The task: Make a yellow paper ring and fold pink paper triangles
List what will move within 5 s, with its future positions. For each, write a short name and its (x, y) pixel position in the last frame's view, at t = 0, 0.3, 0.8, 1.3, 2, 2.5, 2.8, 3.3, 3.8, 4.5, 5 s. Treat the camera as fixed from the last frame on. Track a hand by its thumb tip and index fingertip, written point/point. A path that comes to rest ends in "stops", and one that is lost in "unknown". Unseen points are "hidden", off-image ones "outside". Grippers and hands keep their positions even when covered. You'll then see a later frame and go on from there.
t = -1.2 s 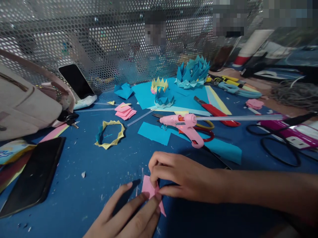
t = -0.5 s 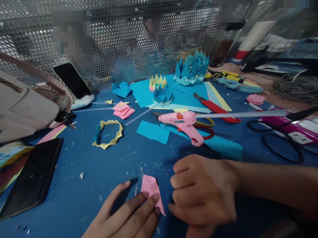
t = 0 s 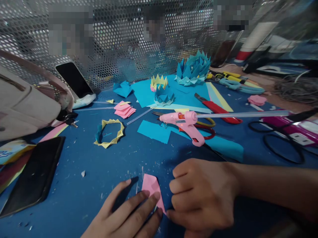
left hand: (151, 231)/(162, 212) (148, 232)/(161, 211) (148, 231)/(162, 213) (154, 232)/(164, 212) (153, 226)/(162, 208) (153, 224)/(162, 208) (154, 226)/(163, 209) (152, 229)/(162, 208) (152, 224)/(162, 207) (155, 228)/(167, 216) (154, 225)/(169, 217)
right hand: outside/(177, 210) outside/(179, 210) outside/(176, 211) outside/(175, 213) outside/(173, 212) outside/(177, 211) (177, 237)/(174, 211) (175, 236)/(170, 212) outside/(180, 215) (175, 219)/(172, 210) (171, 217)/(170, 209)

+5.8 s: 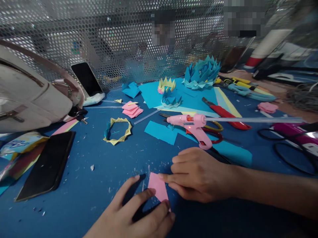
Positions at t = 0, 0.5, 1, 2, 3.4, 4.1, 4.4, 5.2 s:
pink folded paper piece: (158, 188) (160, 189) (160, 193) (159, 197) (161, 189) (163, 190) (164, 194) (162, 194)
left hand: (164, 220)/(173, 217) (161, 227)/(173, 211) outside/(170, 207) outside/(173, 213) unknown
right hand: (170, 182)/(168, 182) (167, 184)/(163, 178) (166, 190)/(165, 186) (156, 184)/(151, 187) (164, 189)/(162, 183) (166, 183)/(176, 185) (166, 193)/(172, 188) (165, 216)/(159, 182)

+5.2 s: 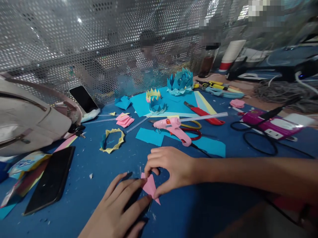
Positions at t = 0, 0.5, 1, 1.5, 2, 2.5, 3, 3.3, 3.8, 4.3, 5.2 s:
pink folded paper piece: (150, 187) (150, 187) (152, 190) (153, 196) (150, 195) stops
left hand: (139, 208)/(151, 197) (134, 205)/(150, 197) (132, 204)/(146, 194) (134, 203)/(147, 188) (146, 214)/(152, 205) (143, 221)/(158, 210) (147, 216)/(164, 209) (148, 214)/(163, 209) (149, 215)/(162, 206) (150, 209)/(161, 204) (150, 215)/(161, 212)
right hand: (152, 205)/(147, 178) (155, 211)/(147, 179) (156, 211)/(152, 181) (154, 205)/(157, 194) (155, 202)/(158, 196) (157, 197)/(159, 193) (153, 191)/(159, 189) stops

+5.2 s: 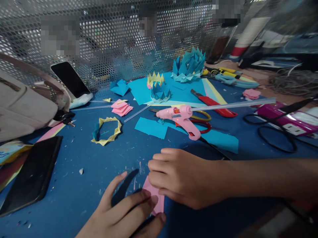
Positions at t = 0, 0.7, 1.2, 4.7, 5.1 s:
left hand: (154, 224)/(166, 216) (149, 227)/(162, 220) (152, 235)/(165, 219) unknown
right hand: (157, 193)/(161, 188) (157, 192)/(161, 188) (157, 193)/(161, 188) (172, 193)/(166, 190) (174, 191)/(167, 184)

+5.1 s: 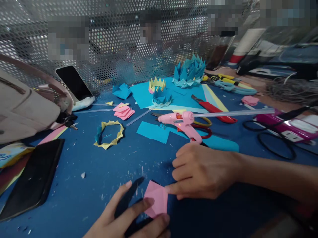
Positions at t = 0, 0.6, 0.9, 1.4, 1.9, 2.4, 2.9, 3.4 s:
pink folded paper piece: (156, 199) (157, 200) (157, 202) (157, 201) (156, 200) (156, 199) (156, 202) (159, 216)
left hand: (150, 235)/(166, 232) (159, 237)/(170, 235) outside/(171, 236) outside/(171, 237) outside/(167, 233) outside/(169, 234) outside/(169, 235) outside/(166, 227)
right hand: (177, 198)/(169, 190) (181, 202)/(175, 199) (174, 194)/(173, 191) (170, 192)/(170, 191) (171, 192)/(172, 195) (173, 174)/(171, 179) (195, 194)/(189, 197) outside

